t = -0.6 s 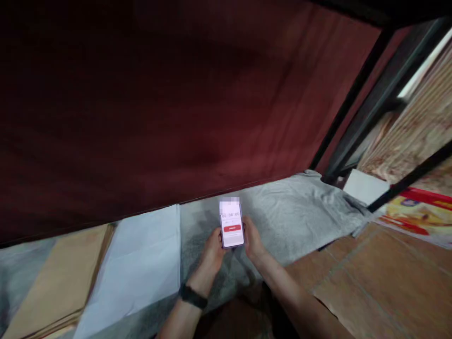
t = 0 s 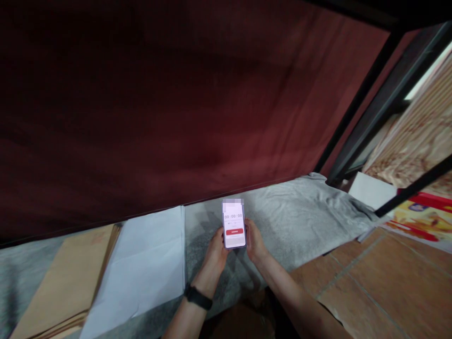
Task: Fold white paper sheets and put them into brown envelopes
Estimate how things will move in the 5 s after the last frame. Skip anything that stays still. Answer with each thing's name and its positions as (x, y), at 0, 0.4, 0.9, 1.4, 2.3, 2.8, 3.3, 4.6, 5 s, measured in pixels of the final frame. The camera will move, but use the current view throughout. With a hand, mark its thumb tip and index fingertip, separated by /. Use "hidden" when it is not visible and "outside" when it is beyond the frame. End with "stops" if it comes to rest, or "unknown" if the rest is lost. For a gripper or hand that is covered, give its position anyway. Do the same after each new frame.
smartphone in a lilac case: (234, 223) (232, 221) (234, 221) (234, 222) (235, 222) (235, 221) (235, 221) (253, 213) (279, 206)
left hand: (228, 226)/(231, 227) (227, 225)/(231, 225) (229, 224)/(231, 224) (230, 224)/(232, 224) (230, 225)/(231, 225) (230, 225)/(231, 225) (230, 225)/(231, 225) (213, 230)/(215, 214) (220, 243)/(233, 227)

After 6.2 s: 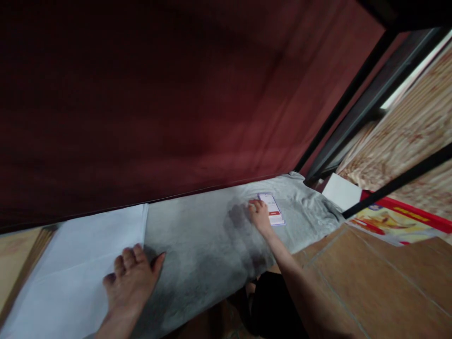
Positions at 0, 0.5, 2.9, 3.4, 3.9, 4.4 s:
white paper sheet: (81, 273) (81, 273) (207, 244) (201, 245) (201, 246) (198, 242)
left hand: (158, 254)/(139, 246) (140, 262)/(138, 271) (149, 258)/(155, 243) (188, 259)/(184, 242) (185, 258)/(184, 240) (203, 267)/(197, 246)
right hand: (251, 207)/(246, 204) (203, 241)/(199, 240) (226, 224)/(222, 223) (221, 224)/(215, 215) (217, 227)/(214, 212) (202, 247)/(199, 233)

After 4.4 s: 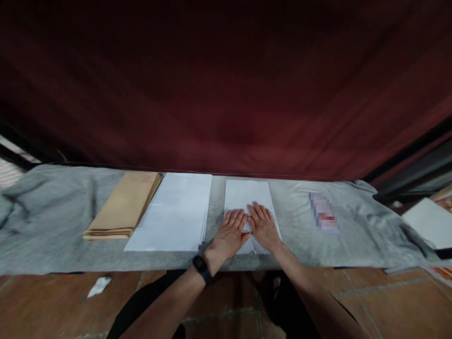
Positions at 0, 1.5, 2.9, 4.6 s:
left hand: (251, 234)/(248, 216) (242, 233)/(239, 215) (253, 242)/(252, 222) (223, 238)/(236, 222)
right hand: (251, 219)/(249, 207) (263, 220)/(265, 207) (260, 235)/(258, 218) (280, 228)/(267, 220)

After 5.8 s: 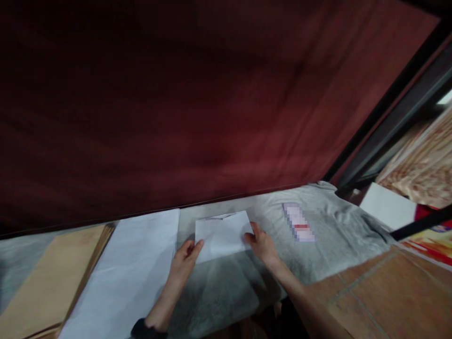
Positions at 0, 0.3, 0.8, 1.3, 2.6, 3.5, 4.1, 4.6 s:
left hand: (203, 242)/(197, 255) (203, 242)/(197, 253) (199, 244)/(197, 239) (201, 244)/(200, 237) (217, 242)/(220, 226) (227, 230)/(224, 216) (219, 242)/(223, 227) (215, 245)/(208, 229)
right hand: (248, 236)/(247, 227) (248, 233)/(249, 223) (248, 232)/(248, 221) (225, 243)/(223, 227) (224, 234)/(223, 222) (239, 231)/(242, 218) (220, 234)/(222, 221) (234, 231)/(238, 217)

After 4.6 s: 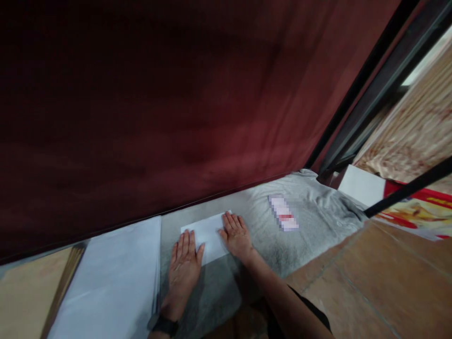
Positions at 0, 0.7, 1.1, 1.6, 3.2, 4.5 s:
white paper sheet: (209, 238) (211, 240) (210, 238) (211, 238) (208, 241) (214, 249)
left hand: (201, 249)/(193, 233) (210, 249)/(212, 232) (208, 251)/(200, 235) (208, 250)/(200, 236) (188, 247)/(182, 233) (193, 256)/(195, 236)
right hand: (221, 231)/(223, 216) (211, 242)/(209, 227) (223, 237)/(226, 221) (237, 227)/(236, 222) (223, 234)/(225, 220) (238, 222)/(232, 214)

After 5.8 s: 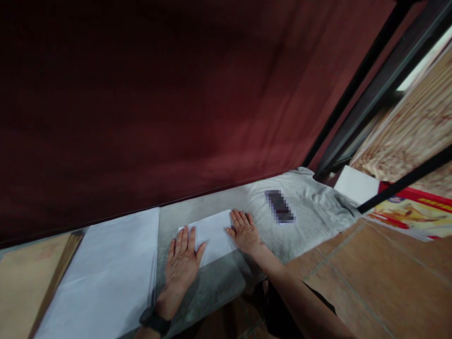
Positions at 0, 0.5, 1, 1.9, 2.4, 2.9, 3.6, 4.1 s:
left hand: (203, 245)/(193, 230) (204, 242)/(204, 226) (195, 247)/(190, 231) (191, 237)/(182, 222) (193, 244)/(196, 238) (187, 249)/(192, 234) (219, 261)/(212, 239) (216, 266)/(209, 244)
right hand: (228, 228)/(231, 213) (206, 237)/(207, 224) (223, 229)/(226, 214) (233, 220)/(235, 223) (237, 212)/(233, 207) (211, 247)/(205, 231) (217, 258)/(210, 241) (229, 257)/(223, 237)

